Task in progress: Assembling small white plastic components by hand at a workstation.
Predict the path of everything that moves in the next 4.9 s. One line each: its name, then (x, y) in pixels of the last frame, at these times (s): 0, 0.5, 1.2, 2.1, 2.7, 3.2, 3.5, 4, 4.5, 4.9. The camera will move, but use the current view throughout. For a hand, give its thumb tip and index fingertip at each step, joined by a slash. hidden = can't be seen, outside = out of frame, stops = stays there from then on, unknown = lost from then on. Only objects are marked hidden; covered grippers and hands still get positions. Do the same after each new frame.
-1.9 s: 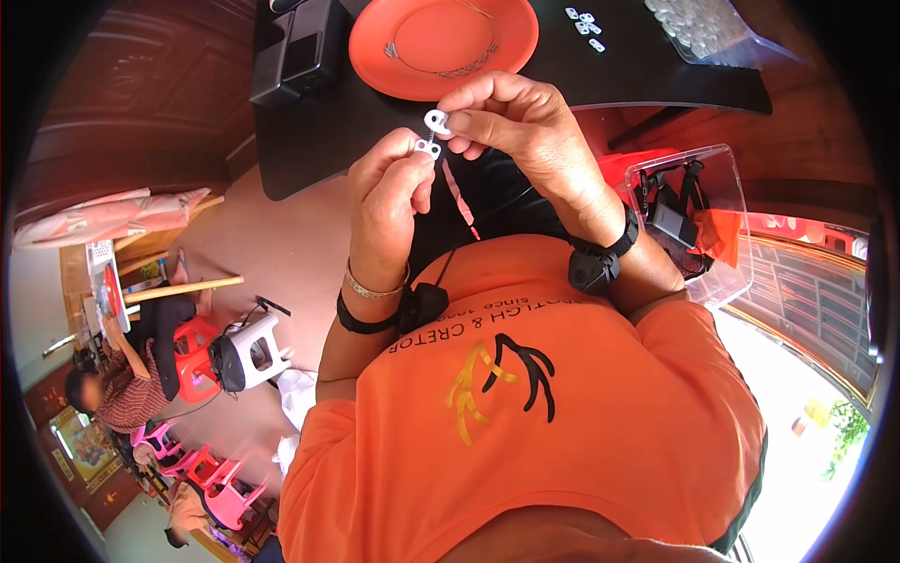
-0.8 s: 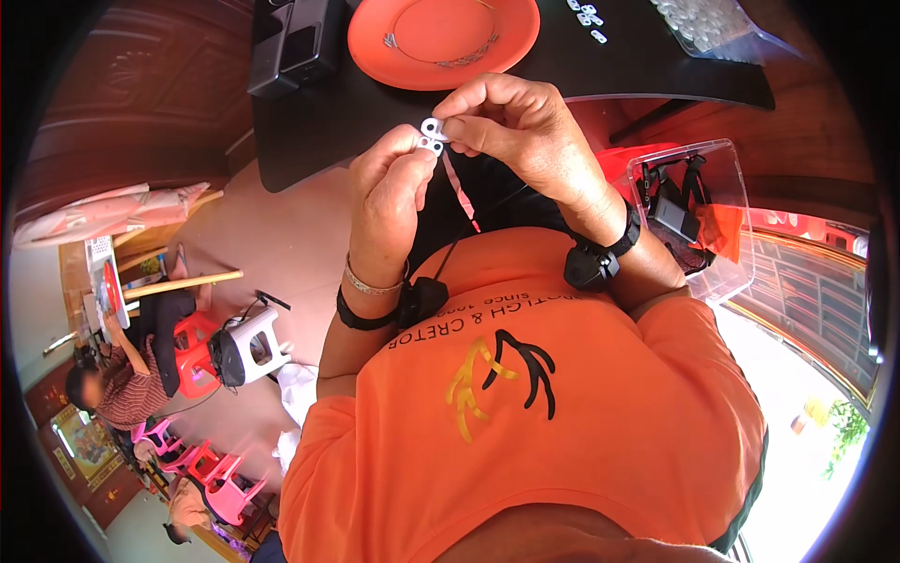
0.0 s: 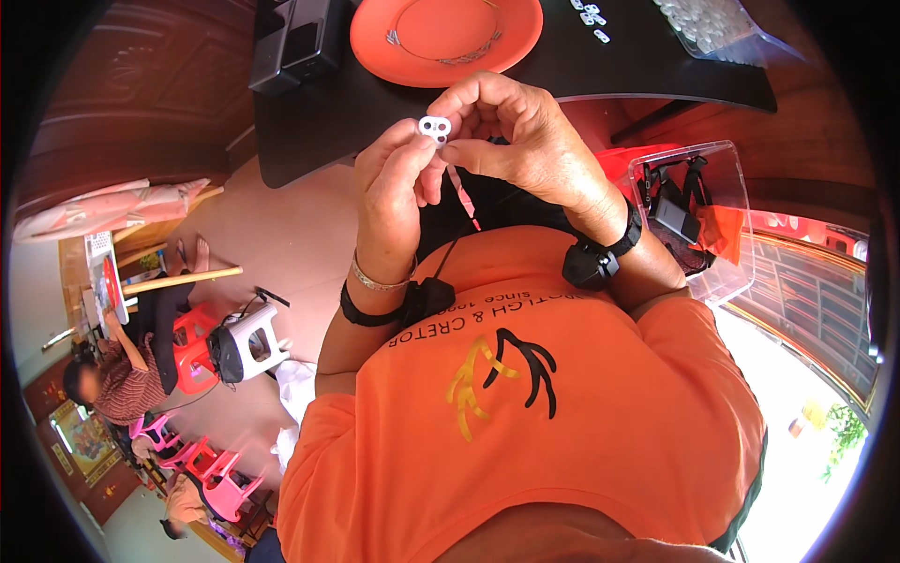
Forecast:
round white cord lock shell: (435, 127) (436, 130) (441, 141) (431, 184) (478, 265) (538, 341) (540, 342) (521, 169) hidden hidden
left hand: (420, 137)/(442, 149) (418, 129)/(438, 147) (415, 133)/(425, 166) (402, 173)/(417, 209) (436, 250)/(462, 267) (501, 332)/(505, 327) (508, 340)/(509, 334) (486, 146)/(498, 172) (356, 86)/(369, 116) (369, 97)/(380, 119)
right hand: (445, 154)/(439, 124) (436, 165)/(434, 124) (436, 161)/(432, 134) (431, 207)/(431, 182) (473, 297)/(482, 266) (519, 374)/(546, 348) (523, 373)/(548, 350) (521, 204)/(539, 161) unknown

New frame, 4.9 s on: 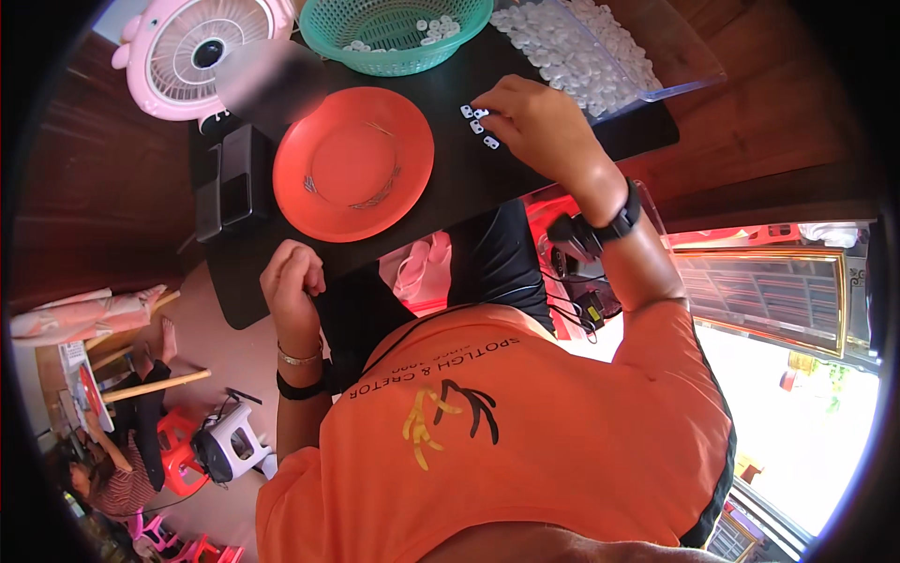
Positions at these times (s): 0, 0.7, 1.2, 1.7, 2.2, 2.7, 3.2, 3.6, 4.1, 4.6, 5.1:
white two-hole cord lock insert: (481, 113) (445, 126) (325, 231) (330, 243) (337, 256) (325, 246) (315, 236) (316, 236) (317, 234) (318, 234) (330, 241)
left hand: (298, 249)/(311, 266) (316, 245)/(332, 233) (321, 243)/(342, 254) (328, 252)/(340, 266) (323, 245)/(345, 262) (329, 246)/(350, 256) (306, 238)/(318, 254) (307, 239)/(320, 254) (308, 237)/(322, 251) (310, 238)/(325, 252) (324, 249)/(337, 265)
right hand: (489, 118)/(486, 107) (451, 126)/(446, 118) (329, 225)/(328, 226) (342, 242)/(339, 241) (349, 262)/(341, 250) (350, 247)/(332, 241) (330, 170)/(321, 162) (336, 162)/(335, 159) (332, 156)/(336, 147) (338, 173)/(347, 165) (329, 227)/(334, 233)

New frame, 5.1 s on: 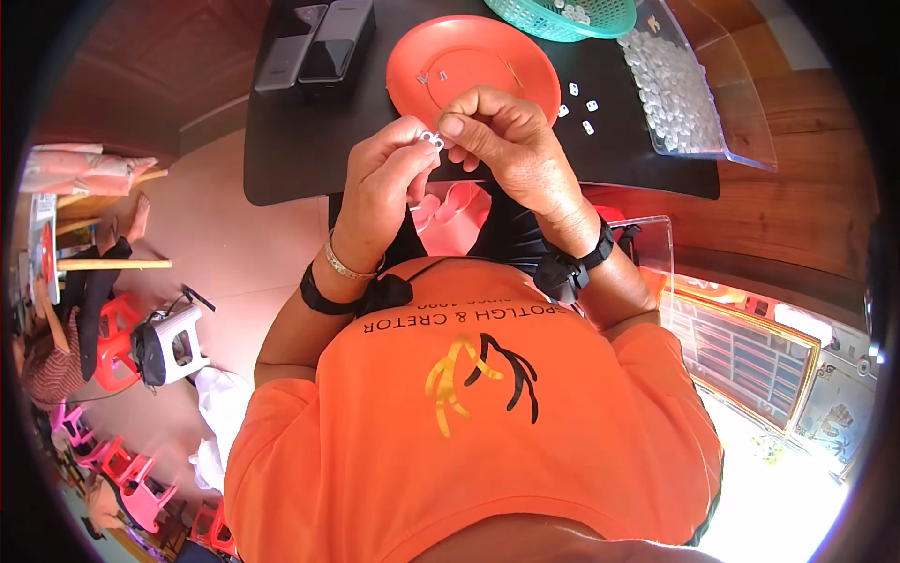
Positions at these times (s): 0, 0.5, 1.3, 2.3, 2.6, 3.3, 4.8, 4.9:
white two-hole cord lock insert: (433, 139) (437, 145) (435, 153) (408, 158) (403, 152) (459, 111) (458, 135) (455, 138)
small metal spring: (437, 132) (442, 142) hidden (414, 150) (409, 144) (469, 100) hidden (463, 129)
round white cord lock shell: hidden hidden hidden hidden hidden (510, 81) (469, 131) (481, 123)
left hand: (425, 143)/(427, 166) (438, 147)/(436, 173) (434, 155)/(428, 180) (402, 158)/(397, 181) (398, 153)/(394, 175) (448, 113)/(456, 139) (450, 135)/(459, 159) (450, 137)/(453, 164)
right hand: (447, 123)/(443, 132) (448, 133)/(450, 140) (454, 146)/(458, 143) (560, 2)/outside (558, 1)/outside (521, 93)/(505, 70) (487, 135)/(482, 130) (496, 129)/(489, 122)

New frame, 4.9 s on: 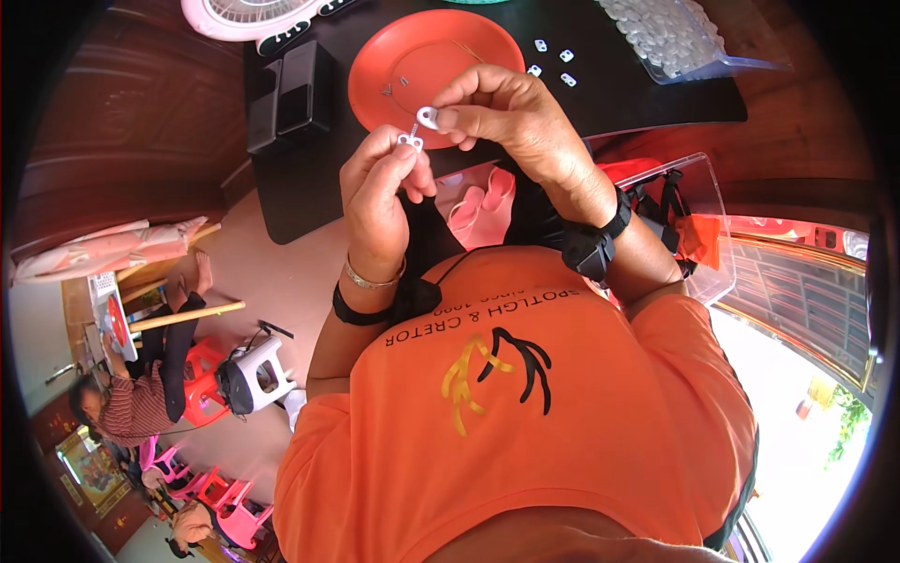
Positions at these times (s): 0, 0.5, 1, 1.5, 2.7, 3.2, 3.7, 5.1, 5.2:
white two-hole cord lock insert: (409, 142) (419, 148) (425, 144) (434, 158) hidden hidden hidden hidden hidden
round white cord lock shell: (429, 118) (428, 124) (426, 134) (426, 144) (436, 166) outside hidden hidden hidden
white two-hole cord lock insert: (540, 45) (540, 45) (540, 45) (540, 45) (540, 45) (540, 45) (540, 45) (534, 32) (487, 61)
left hand: (403, 143)/(418, 165) (415, 151)/(417, 174) (418, 147)/(424, 176) (421, 143)/(434, 169) (420, 158)/(432, 179) (399, 146)/(426, 163) (344, 138)/(363, 152) (367, 142)/(380, 150) (375, 153)/(387, 156)
right hand: (444, 118)/(439, 114) (446, 126)/(438, 118) (441, 133)/(431, 122) (444, 145)/(431, 136) (435, 180)/(427, 150) outside outside (538, 37)/(543, 30) (495, 60)/(495, 58)

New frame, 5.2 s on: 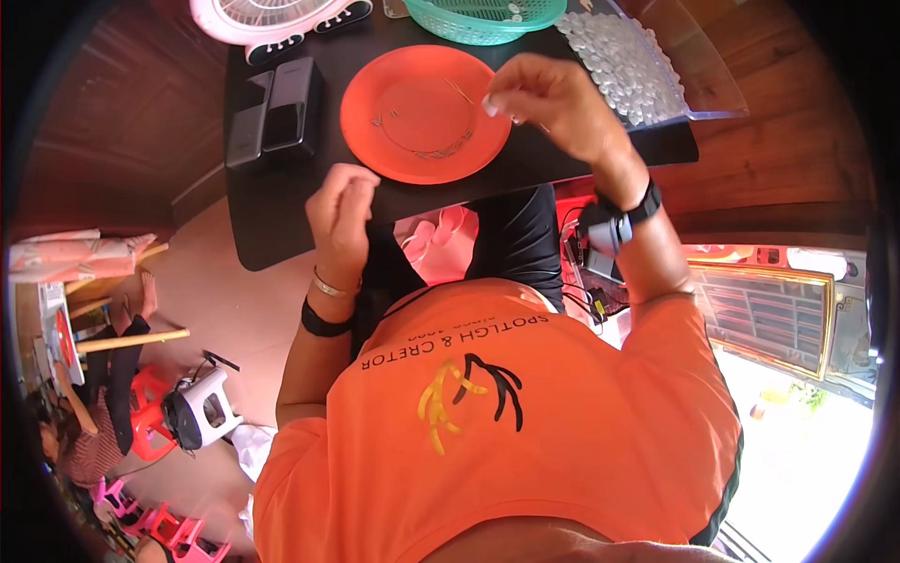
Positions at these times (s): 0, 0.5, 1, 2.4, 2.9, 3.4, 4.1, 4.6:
white two-hole cord lock insert: (489, 106) (383, 217) (345, 205) (350, 206) (360, 192) (415, 187) (421, 197) (409, 198)
left hand: (366, 183)/(375, 187) (400, 213)/(400, 227) (356, 200)/(366, 213) (360, 200)/(371, 214) (365, 188)/(375, 204) (407, 186)/(417, 203) (414, 196)/(417, 216) (403, 198)/(408, 214)
right hand: (494, 105)/(493, 102) (399, 207)/(400, 207) (412, 97)/(413, 92) (404, 105)/(416, 97) (419, 113)/(419, 101) (427, 162)/(427, 149) (425, 178)/(426, 168) (413, 185)/(415, 180)

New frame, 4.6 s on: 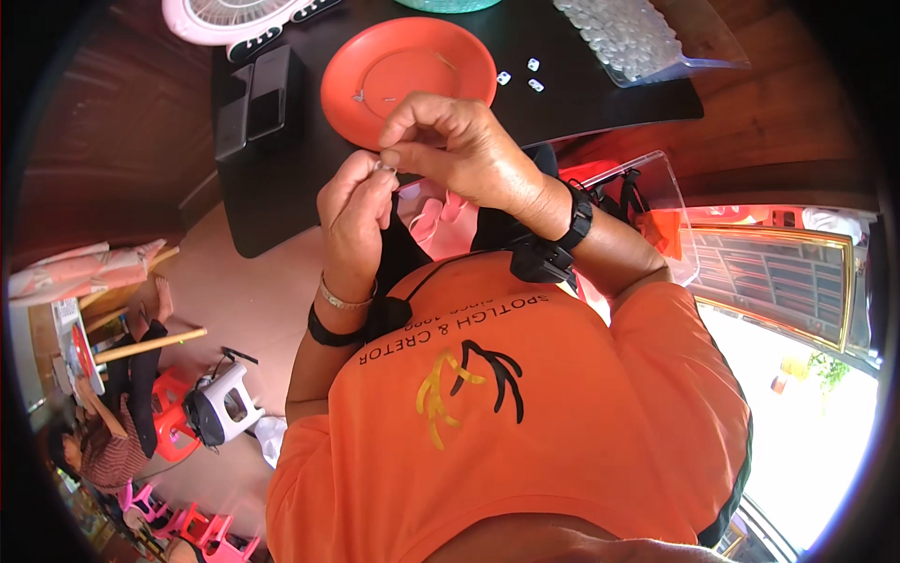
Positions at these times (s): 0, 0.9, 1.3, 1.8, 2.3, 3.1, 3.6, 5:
white two-hole cord lock insert: (385, 167) (352, 160) (360, 156) (370, 150) (387, 124) (406, 136) (405, 145) (410, 152)
small metal spring: (380, 153) (356, 151) (363, 147) (371, 141) (390, 113) (410, 126) (408, 136) (413, 144)
round white cord lock shell: hidden hidden hidden (440, 31) (417, 116) (420, 113) (416, 124) (419, 132)
left hand: (384, 169)/(392, 185) (351, 161)/(353, 176) unknown
right hand: (392, 154)/(392, 149) outside outside (457, 26)/(445, 19) (434, 116)/(418, 103) (434, 109)/(417, 103) (427, 119)/(415, 116) (429, 129)/(417, 126)

